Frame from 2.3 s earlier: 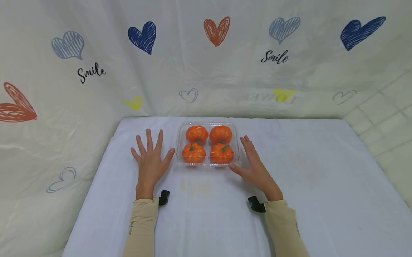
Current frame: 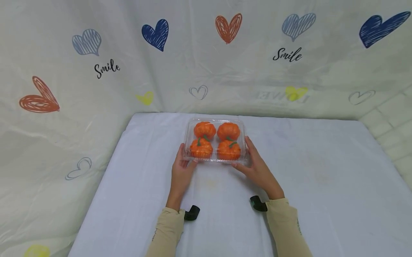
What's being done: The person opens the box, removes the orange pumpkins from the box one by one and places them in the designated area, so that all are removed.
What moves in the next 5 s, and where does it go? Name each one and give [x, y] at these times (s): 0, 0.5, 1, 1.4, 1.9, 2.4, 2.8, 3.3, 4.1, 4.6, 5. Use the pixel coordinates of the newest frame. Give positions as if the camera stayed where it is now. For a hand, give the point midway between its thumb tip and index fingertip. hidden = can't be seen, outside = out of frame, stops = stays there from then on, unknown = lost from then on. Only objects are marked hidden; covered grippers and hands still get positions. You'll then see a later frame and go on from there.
left hand: [195, 150] [191, 150] [192, 150] [193, 150] [194, 150] [194, 149] [194, 154] [199, 156] stops
right hand: [244, 150] [245, 151] [243, 149] [243, 148] [247, 147] [249, 146] [251, 144] [256, 124] [259, 102] [257, 116] [257, 119]

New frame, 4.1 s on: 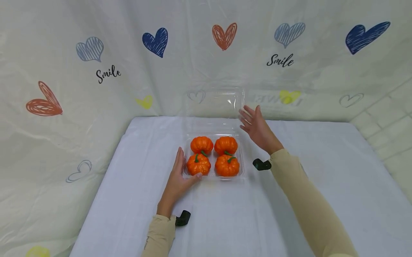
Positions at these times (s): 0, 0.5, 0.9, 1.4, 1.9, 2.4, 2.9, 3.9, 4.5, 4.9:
small orange pumpkin: [226, 146] [226, 146] [226, 146] [226, 146] [226, 146] [226, 147] [225, 145] [232, 141] [241, 139] [250, 139]
right hand: [254, 105] [253, 119] [253, 121] [240, 125] [228, 144] [230, 144] [230, 143] [236, 138] [247, 134] [258, 133]

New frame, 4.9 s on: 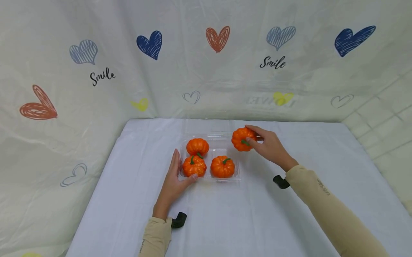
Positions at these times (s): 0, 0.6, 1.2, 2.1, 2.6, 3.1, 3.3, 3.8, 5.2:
small orange pumpkin: [243, 139] [252, 142] [253, 147] [254, 152] stops
right hand: [252, 133] [262, 135] [264, 140] [265, 146] [267, 145] [272, 140] [274, 137] [265, 136] [228, 156]

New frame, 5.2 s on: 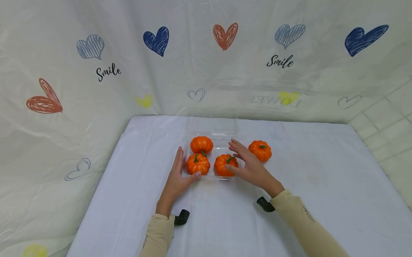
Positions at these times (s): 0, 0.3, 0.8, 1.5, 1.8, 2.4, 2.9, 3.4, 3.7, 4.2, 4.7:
small orange pumpkin: [226, 165] [226, 165] [225, 165] [223, 165] [223, 164] [227, 161] [235, 160] [245, 160] [250, 162] [259, 164] [265, 168]
right hand: [232, 155] [229, 160] [226, 165] [224, 164] [225, 163] [229, 161] [237, 160] [248, 160] [253, 162] [262, 164] [268, 167]

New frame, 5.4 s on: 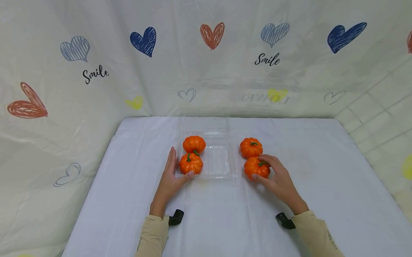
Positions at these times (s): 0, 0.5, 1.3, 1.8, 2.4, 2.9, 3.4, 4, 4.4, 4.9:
small orange pumpkin: [194, 145] [194, 145] [194, 145] [194, 145] [194, 145] [194, 145] [194, 145] [193, 144] [193, 141] [203, 137]
right hand: [261, 169] [261, 170] [261, 155] [243, 145] [222, 138] [203, 134] [192, 138] [194, 145] [195, 139] [208, 132]

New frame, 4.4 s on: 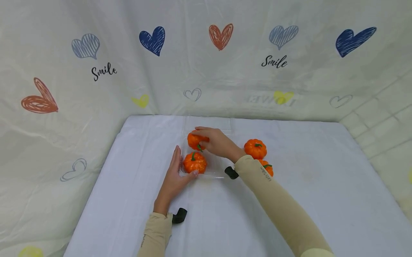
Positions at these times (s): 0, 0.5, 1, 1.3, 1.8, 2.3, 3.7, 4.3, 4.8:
small orange pumpkin: [198, 141] [209, 137] [227, 134] [237, 133] [257, 132] [277, 130] [281, 149] [279, 151] [278, 152]
right hand: [201, 139] [214, 132] [235, 129] [247, 128] [270, 126] [290, 123] [295, 144] stops

